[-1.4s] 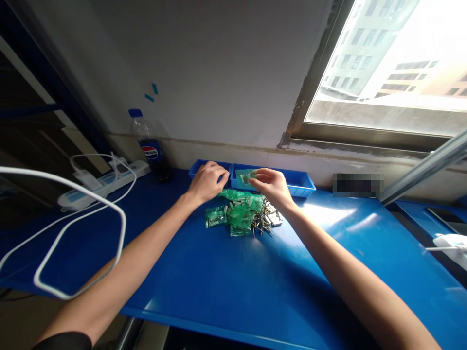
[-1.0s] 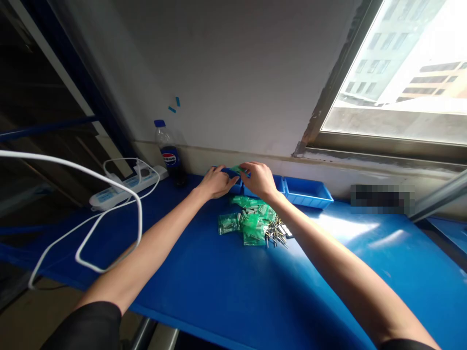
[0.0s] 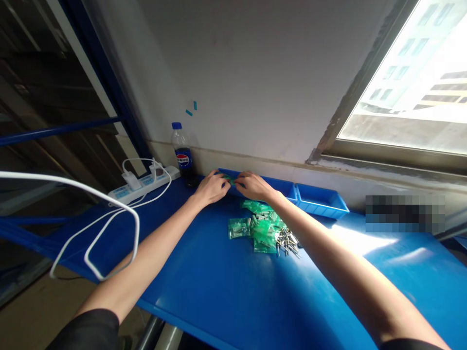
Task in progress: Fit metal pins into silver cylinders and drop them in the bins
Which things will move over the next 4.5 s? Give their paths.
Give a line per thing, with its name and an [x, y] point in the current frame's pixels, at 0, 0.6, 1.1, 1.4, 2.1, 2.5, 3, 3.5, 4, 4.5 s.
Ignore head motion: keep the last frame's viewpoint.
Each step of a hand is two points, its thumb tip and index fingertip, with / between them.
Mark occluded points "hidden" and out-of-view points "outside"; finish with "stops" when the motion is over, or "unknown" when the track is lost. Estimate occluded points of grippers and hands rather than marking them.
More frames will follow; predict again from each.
green plastic parts bag: [231, 181] [235, 182] [239, 171] [236, 179] [224, 180] [224, 180] [224, 180] hidden hidden hidden
green plastic parts bag: [239, 227] [239, 227] [239, 227] [239, 227] [234, 219] [240, 185] [243, 190] [241, 190] [234, 174] [233, 181]
left hand: [229, 183]/[230, 187] [231, 179]/[226, 180] [233, 167]/[231, 169] [229, 178]/[231, 180] [236, 226]/[230, 212] [240, 200]/[233, 197] [242, 204]/[250, 202] [239, 187]/[238, 189] [234, 190]/[233, 198] [238, 209]/[244, 200]
right hand: [236, 185]/[236, 189] [234, 188]/[240, 192] [237, 173]/[241, 163] [240, 176]/[237, 173] [237, 181]/[237, 183] [244, 185]/[244, 180] [238, 184]/[239, 185] [242, 190]/[242, 185] [239, 173]/[235, 169] [232, 176]/[230, 178]

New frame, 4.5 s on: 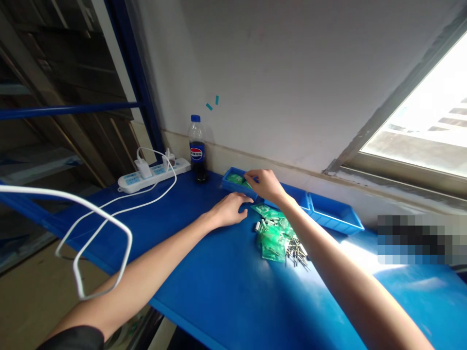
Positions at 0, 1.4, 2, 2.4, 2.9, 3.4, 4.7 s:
green plastic parts bag: [265, 211] [265, 211] [265, 211] [265, 211] [277, 212] [266, 192] [250, 181]
left hand: [248, 210]/[254, 202] [254, 204]/[253, 209] [268, 218]/[274, 211] [262, 202]/[264, 203] [262, 209]/[268, 208] [255, 194]/[256, 196] [260, 196]/[262, 198]
right hand: [246, 177]/[243, 178] [254, 184]/[253, 184] [280, 189]/[277, 195] [278, 204]/[273, 200] [275, 205]/[272, 202] [270, 191]/[270, 185] [303, 197]/[297, 197]

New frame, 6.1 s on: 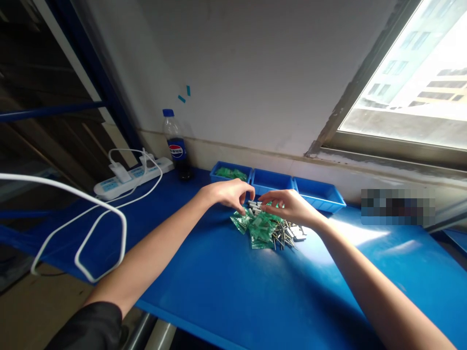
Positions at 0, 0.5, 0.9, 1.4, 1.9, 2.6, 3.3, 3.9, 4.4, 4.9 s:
green plastic parts bag: [242, 221] [249, 207] [240, 172] [239, 174] [239, 174] hidden hidden hidden hidden hidden
green plastic parts bag: [261, 227] [261, 227] [261, 227] [263, 227] [264, 223] [258, 188] [236, 173] [236, 173] hidden hidden
green plastic parts bag: [274, 209] [274, 209] [274, 209] [274, 209] [274, 209] [274, 209] [274, 209] [270, 206] [262, 196] [247, 178]
left hand: [245, 217]/[252, 202] [249, 205]/[258, 196] [232, 184]/[230, 178] [258, 229]/[248, 219] [262, 236]/[262, 220] [257, 183]/[257, 184] [220, 176]/[224, 177] [255, 200]/[258, 201] [261, 201]/[259, 191] [242, 178]/[245, 175]
right hand: [262, 207]/[258, 204] [258, 209]/[255, 202] [253, 171]/[248, 170] [250, 174]/[250, 177] [272, 185]/[271, 191] [264, 193]/[262, 190] [257, 180]/[254, 180] [275, 209]/[280, 201] [269, 200]/[272, 194] [258, 186]/[267, 182]

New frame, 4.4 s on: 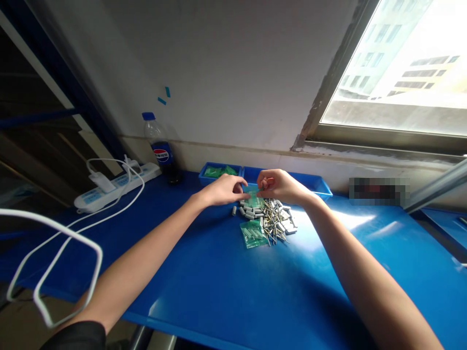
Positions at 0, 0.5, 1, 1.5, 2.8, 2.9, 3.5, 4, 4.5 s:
green plastic parts bag: [252, 193] [235, 177] [224, 172] [226, 172] hidden hidden hidden hidden hidden
green plastic parts bag: [254, 233] [254, 233] [254, 233] [252, 232] [220, 175] [223, 173] [226, 173] hidden hidden
small silver cylinder: [234, 211] [234, 211] [234, 211] [234, 211] [234, 211] [234, 211] [239, 205] [267, 189] [270, 181]
left hand: [251, 199]/[249, 189] [231, 177]/[233, 174] [216, 173]/[223, 172] [234, 190]/[234, 193] [212, 176]/[219, 173] [216, 175]/[222, 172] [234, 211]/[236, 208] [266, 195]/[265, 188] [252, 194]/[255, 193]
right hand: [258, 196]/[261, 190] [246, 183]/[255, 180] [247, 216]/[247, 203] [250, 230]/[247, 224] [226, 174]/[224, 173] [231, 170]/[230, 169] [275, 191]/[273, 191] [270, 191]/[266, 190] [271, 183]/[270, 181]

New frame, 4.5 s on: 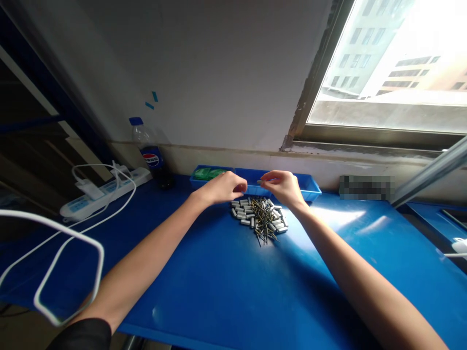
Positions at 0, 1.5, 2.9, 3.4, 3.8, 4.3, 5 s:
small silver cylinder: [236, 203] [261, 184] hidden hidden hidden hidden hidden
small silver cylinder: hidden hidden [243, 202] [238, 202] [251, 188] [261, 184] hidden
left hand: [242, 195]/[245, 194] [239, 205]/[242, 206] [232, 200]/[238, 199] [232, 200]/[238, 198] [248, 193]/[249, 184] [233, 214]/[238, 207] [229, 211]/[237, 207]
right hand: [260, 184]/[260, 182] [262, 183]/[260, 180] [261, 187]/[258, 186] [258, 190]/[257, 190] [255, 189]/[253, 188] [263, 182]/[263, 179] [262, 185]/[259, 184]

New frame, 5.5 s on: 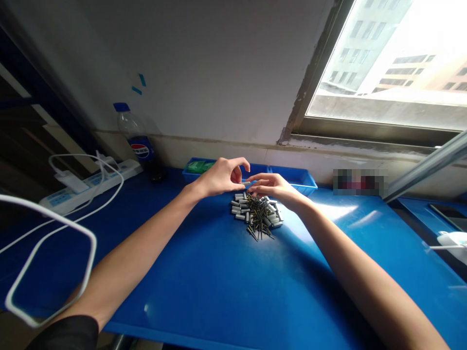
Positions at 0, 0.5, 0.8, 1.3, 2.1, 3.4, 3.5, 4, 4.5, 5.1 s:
small silver cylinder: [247, 185] [255, 181] [257, 179] hidden hidden hidden hidden hidden hidden hidden
small silver cylinder: [236, 203] [236, 203] [237, 204] [238, 188] [247, 182] hidden hidden hidden hidden hidden
small silver cylinder: hidden hidden hidden hidden [239, 197] [238, 191] [243, 184] [248, 185] [257, 178] hidden
left hand: [247, 189]/[250, 176] [234, 206]/[237, 201] [230, 206]/[234, 205] [233, 196]/[235, 192] [245, 186]/[244, 184] [232, 194]/[237, 193] [237, 188]/[240, 185] [247, 191]/[247, 184] [231, 211]/[240, 215] [228, 212]/[230, 211]
right hand: [251, 189]/[247, 184] [255, 179]/[255, 179] [260, 178]/[260, 179] [259, 179]/[257, 179] [253, 182]/[251, 179] [254, 183]/[253, 181] [252, 187]/[250, 183] [250, 186]/[249, 183] [258, 177]/[256, 173] [258, 178]/[256, 177]

